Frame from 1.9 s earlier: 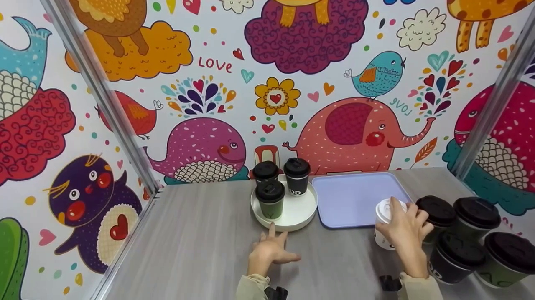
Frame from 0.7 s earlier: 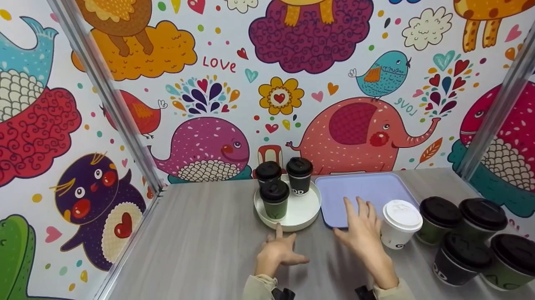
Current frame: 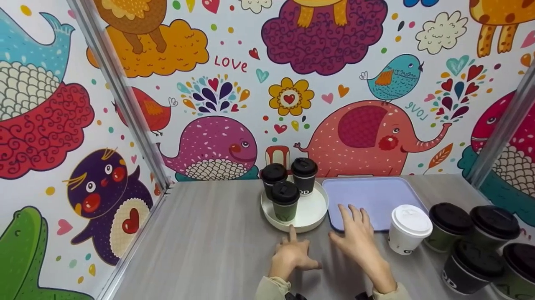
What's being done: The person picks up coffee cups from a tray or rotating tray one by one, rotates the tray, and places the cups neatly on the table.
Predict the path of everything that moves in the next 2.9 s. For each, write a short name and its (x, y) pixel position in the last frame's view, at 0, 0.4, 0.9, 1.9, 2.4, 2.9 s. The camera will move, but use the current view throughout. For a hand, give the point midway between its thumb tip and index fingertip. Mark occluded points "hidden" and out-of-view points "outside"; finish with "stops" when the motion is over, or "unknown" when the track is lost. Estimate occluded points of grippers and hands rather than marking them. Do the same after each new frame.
green paper cup with black lid: (285, 201) (285, 201) (285, 201) (292, 200) (300, 201) (308, 204)
right hand: (335, 223) (305, 212) (284, 201) (293, 198) (302, 200) (309, 201)

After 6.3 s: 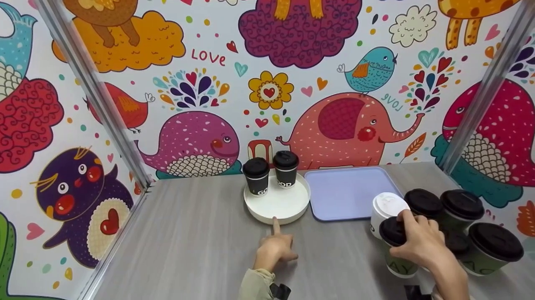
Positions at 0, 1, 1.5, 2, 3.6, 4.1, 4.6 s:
right hand: (395, 239) (395, 241) (396, 243) (397, 244) (396, 241) (394, 237) (378, 224)

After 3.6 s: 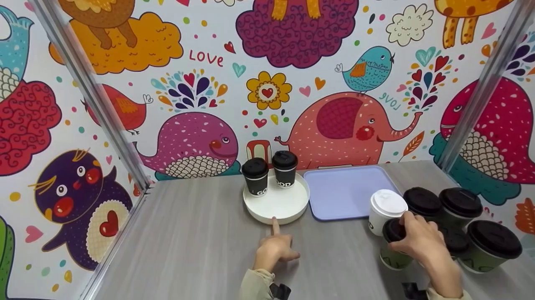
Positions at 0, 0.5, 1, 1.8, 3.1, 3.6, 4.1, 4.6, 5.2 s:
black paper cup with black lid: (256, 177) (256, 177) (256, 177) (256, 177) (251, 185) (263, 190) (285, 194) (314, 202) (334, 211)
right hand: (395, 240) (393, 235) (377, 222) (282, 204) (253, 184) (265, 189) (288, 192) (317, 201) (336, 211)

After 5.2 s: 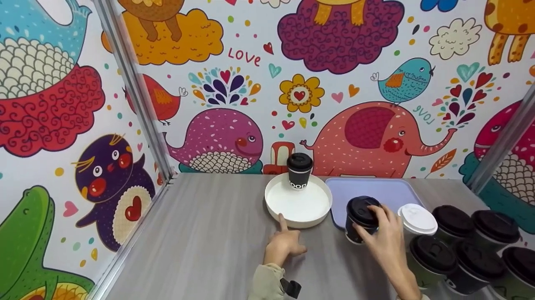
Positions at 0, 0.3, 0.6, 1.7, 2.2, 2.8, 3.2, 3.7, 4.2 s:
black paper cup with black lid: (360, 219) (366, 223) (367, 224) (372, 226) stops
left hand: (302, 248) (303, 248) (302, 250) (301, 252) (305, 252) (317, 254) (307, 243) (320, 253) (304, 242)
right hand: (362, 220) (365, 224) (366, 226) (370, 227) (369, 223) (361, 221) (360, 221) (357, 222) (356, 222)

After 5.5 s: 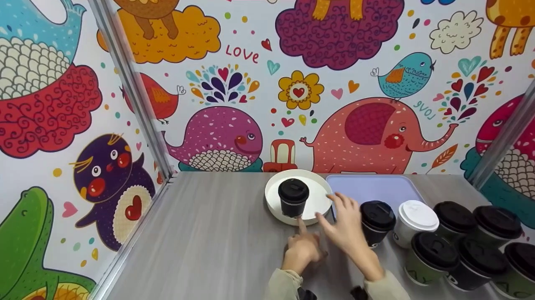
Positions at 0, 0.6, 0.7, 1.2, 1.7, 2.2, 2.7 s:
black paper cup with black lid: (293, 197) (297, 199) (297, 199) (304, 195) (346, 223) (379, 256) (381, 259)
right hand: (322, 209) (295, 195) (295, 195) (304, 192) (345, 220) (376, 250) (377, 253)

